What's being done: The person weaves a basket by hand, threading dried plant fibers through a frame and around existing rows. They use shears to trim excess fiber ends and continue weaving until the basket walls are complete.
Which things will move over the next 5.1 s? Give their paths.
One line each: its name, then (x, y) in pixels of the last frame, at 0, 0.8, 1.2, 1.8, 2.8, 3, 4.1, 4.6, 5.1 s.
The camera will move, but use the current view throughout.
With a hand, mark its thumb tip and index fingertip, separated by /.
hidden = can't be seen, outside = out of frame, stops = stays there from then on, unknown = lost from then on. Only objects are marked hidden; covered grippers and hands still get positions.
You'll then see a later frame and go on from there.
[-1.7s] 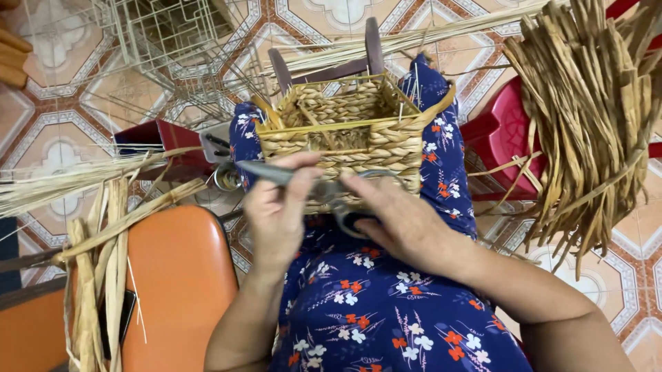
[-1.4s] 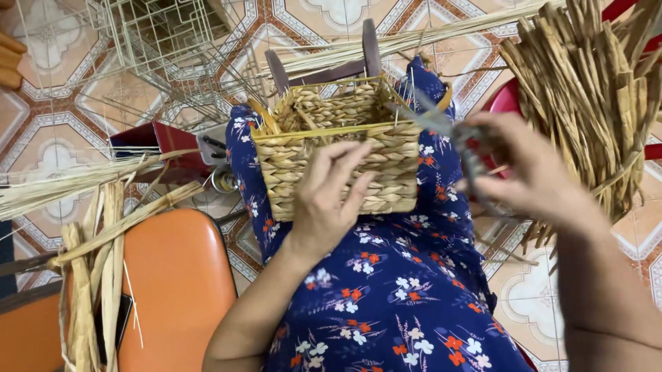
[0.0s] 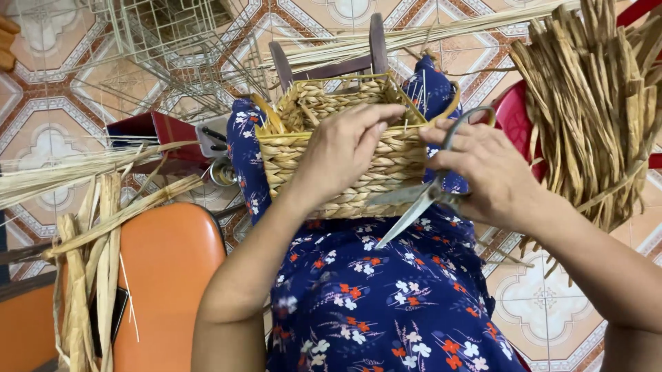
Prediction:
metal shears: (434, 191) (398, 182) (446, 183) (444, 175) (150, 296) (149, 294) (154, 306) stops
woven fiber basket: (341, 147) (343, 151) (346, 149) (334, 146) (334, 146) (334, 146) (327, 147) (393, 141) (361, 127)
dried fiber strand: (447, 110) (481, 117) (454, 124) (454, 124) (429, 128) (434, 131) (443, 104) (406, 114) (354, 115)
left hand: (383, 124)/(400, 109) (399, 125)/(408, 119) (411, 120)/(412, 118) (429, 194)/(424, 159) (137, 284)/(132, 295) (138, 284)/(133, 293) (419, 118)/(423, 88) (278, 150)/(259, 122) (254, 130)/(255, 117)
right hand: (436, 192)/(436, 160) (419, 191)/(399, 155) (433, 190)/(440, 164) (439, 196)/(462, 160) (451, 128)/(447, 122) (460, 134)/(458, 124) (450, 116)/(453, 104) (502, 100)/(482, 94) (437, 140)/(446, 118)

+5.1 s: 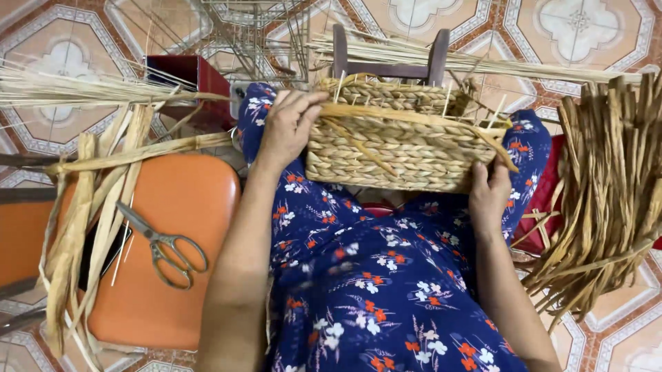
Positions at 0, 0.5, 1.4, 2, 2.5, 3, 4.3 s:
woven fiber basket: (403, 134) (410, 133) (405, 140) (408, 139) (412, 139) (407, 139) (382, 146)
dried fiber strand: (419, 119) (429, 85) (374, 123) (432, 135) (436, 150) (386, 144) (379, 152)
left hand: (316, 106)/(322, 93) (322, 107)/(321, 102) (334, 108)/(336, 107) (347, 117)/(347, 110) (343, 107)/(341, 103) (356, 118)/(352, 113) (315, 112)/(316, 110)
right hand: (478, 165)/(492, 147) (376, 127)/(368, 112) (386, 136)/(400, 127) (359, 116)/(356, 109) (352, 120)/(355, 119) (376, 125)/(387, 118) (430, 182)/(424, 187)

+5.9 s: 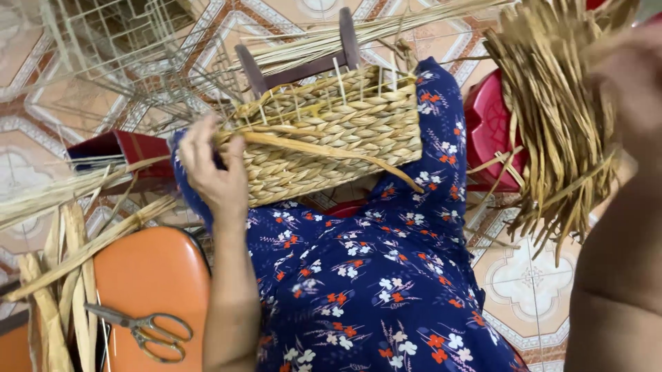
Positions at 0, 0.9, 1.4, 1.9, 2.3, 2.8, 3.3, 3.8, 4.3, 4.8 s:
woven fiber basket: (326, 134) (312, 128) (310, 125) (312, 127) (311, 125) (319, 125) stops
dried fiber strand: (333, 152) (354, 138) (349, 130) (354, 126) (383, 128) (372, 165) (318, 110) (356, 118) (362, 113) (333, 156)
dried fiber strand: hidden (267, 119) (250, 121) (260, 131) (363, 76) (360, 53) (329, 156) (392, 137) (393, 118) (388, 121)
left hand: (242, 138)/(220, 116) (247, 120)/(239, 112) (248, 136)/(241, 134) (251, 117)/(242, 115) (274, 120)/(268, 114) (264, 115)/(262, 110) (271, 109)/(274, 107) (270, 112)/(272, 107) (275, 111)/(269, 106) (290, 106)/(288, 105)

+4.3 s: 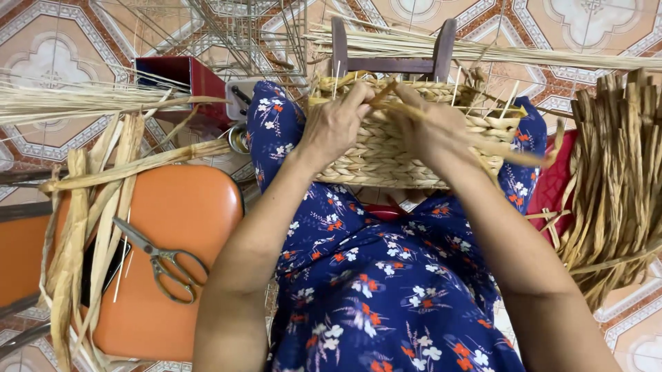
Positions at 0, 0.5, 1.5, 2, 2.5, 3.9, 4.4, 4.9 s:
dried fiber strand: (455, 134) (407, 166) (460, 129) (457, 110) (446, 179) (475, 129) (432, 154) (457, 114)
dried fiber strand: (486, 150) (485, 152) hidden hidden (420, 122) (528, 85) (461, 139) (506, 103)
left hand: (367, 104)/(365, 98) (383, 103)/(382, 102) (393, 115)/(398, 103) (397, 110)/(394, 106) (401, 108)/(402, 110) (404, 121)/(401, 114) (396, 133)/(400, 122) (397, 127)/(399, 114)
right hand: (397, 110)/(396, 97) (389, 126)/(394, 109) (423, 135)/(414, 119) (398, 123)/(403, 123) (429, 134)/(439, 121) unknown

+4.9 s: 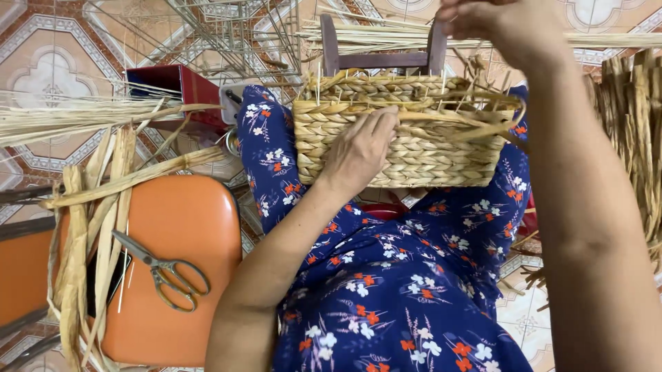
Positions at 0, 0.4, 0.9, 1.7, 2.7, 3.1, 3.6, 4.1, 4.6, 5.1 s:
dried fiber strand: (450, 119) (443, 115) (450, 111) (462, 126) (496, 146) (498, 150) (495, 142) (495, 142) (455, 163) (453, 119)
dried fiber strand: (502, 103) (497, 121) (417, 98) (401, 110) (452, 105) (454, 114) (415, 115) (387, 65) (506, 192) (531, 216)
left hand: (391, 133)/(392, 120) (387, 138)/(388, 125) (378, 147)/(392, 117) (386, 126)/(385, 113) (430, 99)/(443, 93) (441, 116)/(446, 111) (394, 114)/(392, 99) (357, 99)/(358, 76) (539, 288)/(576, 295) (406, 116)/(414, 105)
right hand: (447, 29)/(434, 26) (394, 102)/(384, 105) (441, 43)/(452, 36) (409, 103)/(395, 100) (447, 93)/(440, 99) (443, 86)/(435, 90) (458, 59)/(447, 66) (495, 100)/(485, 97) (466, 140)/(446, 127) (468, 138)/(450, 115)

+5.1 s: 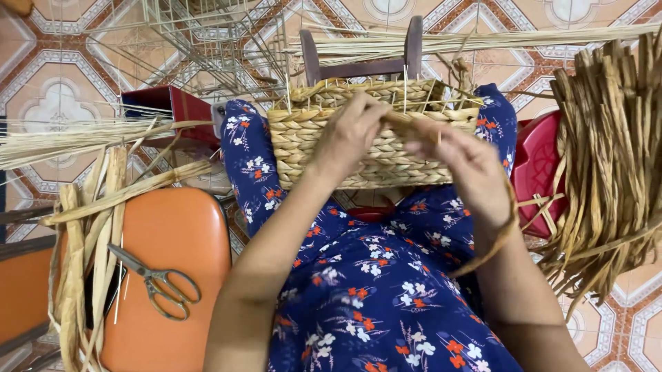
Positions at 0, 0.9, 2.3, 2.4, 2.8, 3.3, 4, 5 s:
dried fiber strand: (414, 124) (468, 113) (428, 123) (428, 124) (450, 143) (461, 144) (472, 145) (476, 111)
dried fiber strand: (507, 212) (532, 214) (462, 133) (461, 167) (477, 135) (448, 110) (472, 119) (439, 139)
left hand: (385, 122)/(391, 111) (393, 114)/(400, 104) (396, 112)/(395, 107) (395, 111)/(395, 105) (404, 109)/(400, 106) (414, 120)/(415, 113) (412, 117)/(415, 113) (422, 121)/(425, 115)
right hand: (441, 140)/(424, 119) (420, 127)/(424, 104) (417, 114)/(417, 108) (419, 119)/(416, 112) (438, 125)/(438, 71) (451, 115)/(456, 97) (444, 147)/(435, 141) (463, 124)/(477, 113)

